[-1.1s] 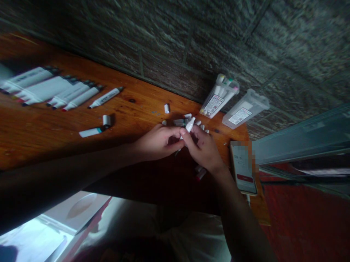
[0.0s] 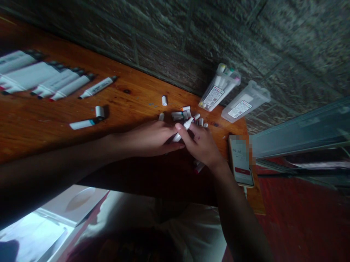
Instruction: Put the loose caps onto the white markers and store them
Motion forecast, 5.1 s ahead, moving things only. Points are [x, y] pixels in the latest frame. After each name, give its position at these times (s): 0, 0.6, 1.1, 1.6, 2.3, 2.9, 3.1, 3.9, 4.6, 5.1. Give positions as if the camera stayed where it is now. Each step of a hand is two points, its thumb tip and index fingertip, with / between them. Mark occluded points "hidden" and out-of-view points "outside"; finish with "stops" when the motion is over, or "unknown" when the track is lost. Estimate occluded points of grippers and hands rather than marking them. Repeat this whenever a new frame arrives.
white marker: [183, 130] [183, 130] [187, 126] [189, 125] [190, 124] [186, 127] [184, 129] [185, 132] [188, 124] [191, 123]
left hand: [181, 144]/[182, 137] [182, 147]/[183, 141] [187, 144]/[181, 150] [188, 140]/[181, 150] [188, 140]/[182, 148] [184, 145]/[181, 152] [183, 147]/[184, 152] unknown
right hand: [177, 128]/[184, 139] [177, 127]/[186, 140] [182, 123]/[184, 135] [183, 122]/[184, 134] [183, 122]/[185, 134] [179, 127]/[184, 138] [177, 128]/[183, 139] [174, 134]/[183, 142] [179, 127]/[186, 136] [184, 123]/[185, 134]

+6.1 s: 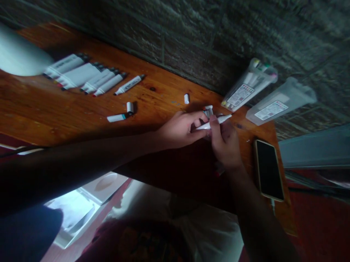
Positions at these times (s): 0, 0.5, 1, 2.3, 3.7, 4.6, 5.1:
white marker: [213, 122] [214, 122] [212, 122] [208, 130] [210, 134] [205, 139] [202, 149]
left hand: [208, 133]/[207, 127] [208, 134]/[204, 135] [206, 135]/[209, 129] [205, 148]/[205, 141] [206, 150]/[202, 142] [203, 157]/[194, 140] [197, 166]/[198, 149]
right hand: [211, 118]/[208, 126] [209, 119]/[208, 124] [207, 121]/[207, 125] [205, 124]/[202, 129] [220, 116]/[206, 123] [207, 122]/[203, 132] [200, 125]/[201, 136]

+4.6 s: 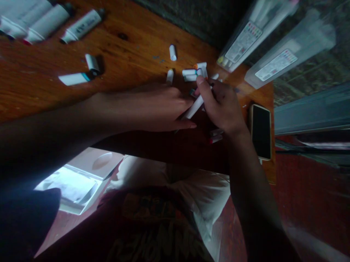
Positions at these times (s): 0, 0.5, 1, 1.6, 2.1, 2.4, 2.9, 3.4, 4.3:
white marker: [197, 105] [194, 117] [201, 112] [205, 97] [209, 89] [209, 89] [215, 81] [241, 75] [232, 85]
left hand: [196, 126]/[185, 109] [189, 137]/[190, 118] [201, 109]/[196, 112] [197, 106]/[191, 110] [198, 104]/[192, 107] [197, 102]/[190, 106] [196, 96]/[196, 96] [192, 84]/[198, 82] [186, 87]/[189, 87]
right hand: [200, 80]/[195, 98] [192, 85]/[193, 102] [206, 76]/[203, 95] [218, 65]/[211, 90] [223, 63]/[213, 88] [220, 64]/[212, 85] [231, 59]/[217, 81] [262, 53]/[242, 80] [262, 59]/[241, 88]

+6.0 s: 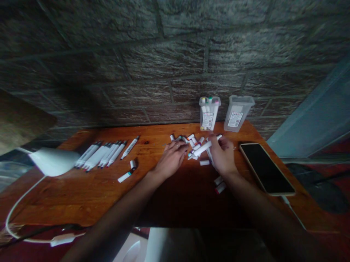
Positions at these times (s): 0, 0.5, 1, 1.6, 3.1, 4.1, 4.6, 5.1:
white marker: [205, 147] [204, 149] [204, 147] [203, 148] [203, 150] [203, 150] [201, 149] [201, 153]
right hand: [209, 133]/[209, 143] [207, 134]/[207, 143] [208, 133]/[207, 143] [208, 132]/[208, 143] [206, 135]/[205, 143] stops

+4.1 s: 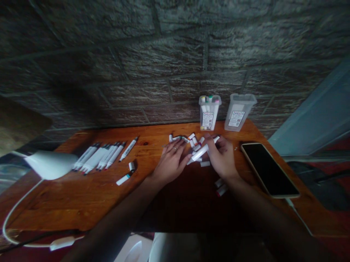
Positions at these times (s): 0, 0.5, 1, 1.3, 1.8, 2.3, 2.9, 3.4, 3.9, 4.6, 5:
white marker: [203, 150] [202, 149] [202, 153] [201, 152] [203, 148] [201, 154] [199, 151] [197, 152] [192, 146] stops
left hand: [190, 155]/[188, 142] [191, 155]/[190, 143] [191, 157]/[191, 144] [191, 155]/[188, 141] [191, 155]/[190, 143] [188, 153]/[190, 144] [191, 159]/[194, 161] [194, 163]/[195, 163] [191, 159]/[192, 157] stops
right hand: [206, 134]/[205, 142] [202, 136]/[202, 143] [204, 135]/[204, 144] [204, 135]/[204, 143] [203, 135]/[203, 144] [204, 135]/[204, 143] [199, 138]/[199, 147] [194, 142]/[198, 152] [202, 135]/[203, 148] [199, 138]/[198, 150] [200, 138]/[199, 150]

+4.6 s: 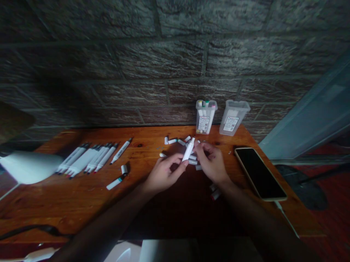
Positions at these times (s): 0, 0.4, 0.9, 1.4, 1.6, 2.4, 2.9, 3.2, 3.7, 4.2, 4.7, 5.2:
white marker: [188, 151] [189, 152] [190, 153] [191, 154] [191, 154] [192, 155] [193, 156] [193, 155] [193, 156] [194, 157] [196, 159] [197, 161]
left hand: [187, 164]/[188, 161] [187, 165]/[188, 162] [188, 165]/[189, 163] [189, 166]/[190, 165] [189, 167]/[190, 164] [189, 168]/[190, 166] [189, 168]/[191, 167] [189, 168]/[190, 166] [190, 168]/[191, 167] [190, 169]/[191, 168] [191, 171]/[191, 170] [192, 172]/[192, 172]
right hand: [196, 144]/[194, 155] [197, 143]/[195, 155] [205, 138]/[202, 144] [206, 140]/[206, 138] [206, 140]/[206, 138] [204, 141]/[204, 140] [203, 141]/[203, 141] [203, 142]/[203, 141] [200, 144]/[201, 143] [201, 145]/[201, 143] [204, 146]/[201, 144] [201, 145]/[200, 144]

